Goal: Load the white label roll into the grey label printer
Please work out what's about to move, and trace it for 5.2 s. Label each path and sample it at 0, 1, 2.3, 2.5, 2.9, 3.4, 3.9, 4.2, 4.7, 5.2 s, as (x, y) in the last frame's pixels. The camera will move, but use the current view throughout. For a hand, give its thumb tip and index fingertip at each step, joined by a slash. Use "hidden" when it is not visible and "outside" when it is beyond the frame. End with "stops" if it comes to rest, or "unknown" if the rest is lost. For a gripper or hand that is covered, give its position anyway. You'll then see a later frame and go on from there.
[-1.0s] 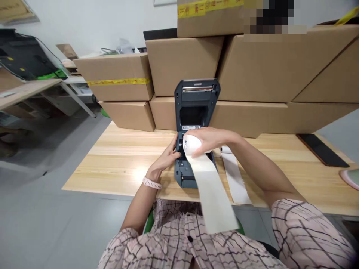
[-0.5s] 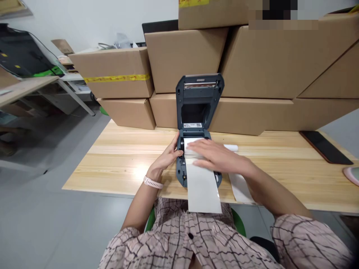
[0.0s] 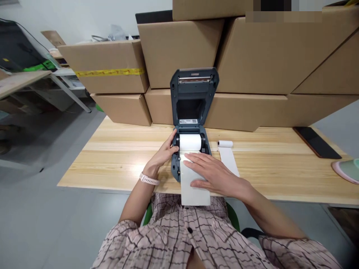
grey label printer: (191, 129) (194, 150) (193, 152) (193, 152) (194, 152) (197, 143) (193, 128) stops
wide white label roll: (190, 142) (190, 142) (190, 142) (190, 142) (190, 142) (190, 142) (190, 142) (191, 141) (221, 136) (215, 130)
left hand: (182, 147)/(178, 128) (175, 166)/(162, 146) (194, 192)/(189, 204) (182, 186)/(177, 199) (181, 178)/(172, 156) (170, 150)/(170, 132) (180, 149)/(178, 131) (177, 149)/(178, 135) stops
right hand: (189, 185)/(182, 164) (221, 163)/(201, 145) (208, 172)/(197, 160) (198, 172)/(193, 160) (210, 176)/(213, 156) (217, 156)/(229, 122) (203, 92)/(221, 62) (187, 143)/(182, 120) (222, 147)/(206, 109) (212, 135)/(211, 113)

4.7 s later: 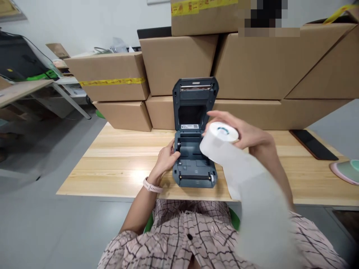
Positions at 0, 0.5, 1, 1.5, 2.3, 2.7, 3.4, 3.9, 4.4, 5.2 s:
grey label printer: (195, 134) (195, 134) (195, 134) (195, 134) (195, 134) (195, 134) (195, 134) (195, 134) (194, 151) (193, 156)
wide white label roll: (220, 140) (214, 135) stops
small narrow white paper roll: (229, 150) (229, 150) (229, 150) (239, 162) (190, 157) (191, 156) (191, 156) (191, 156) hidden hidden
left hand: (177, 154)/(180, 140) (177, 154)/(179, 139) (177, 154)/(178, 139) (177, 154)/(179, 139) (179, 153)/(179, 140) (179, 153)/(179, 139) (184, 151)/(179, 139) (180, 167)/(175, 154) (163, 160)/(162, 146) (176, 182)/(176, 187)
right hand: (221, 152)/(204, 115) (211, 139)/(209, 119) (217, 144)/(214, 128) (240, 167)/(231, 161) (196, 180)/(187, 171) (200, 192)/(188, 182) (203, 192)/(191, 184) (225, 85)/(215, 80) (220, 153)/(203, 142) (208, 173)/(195, 163)

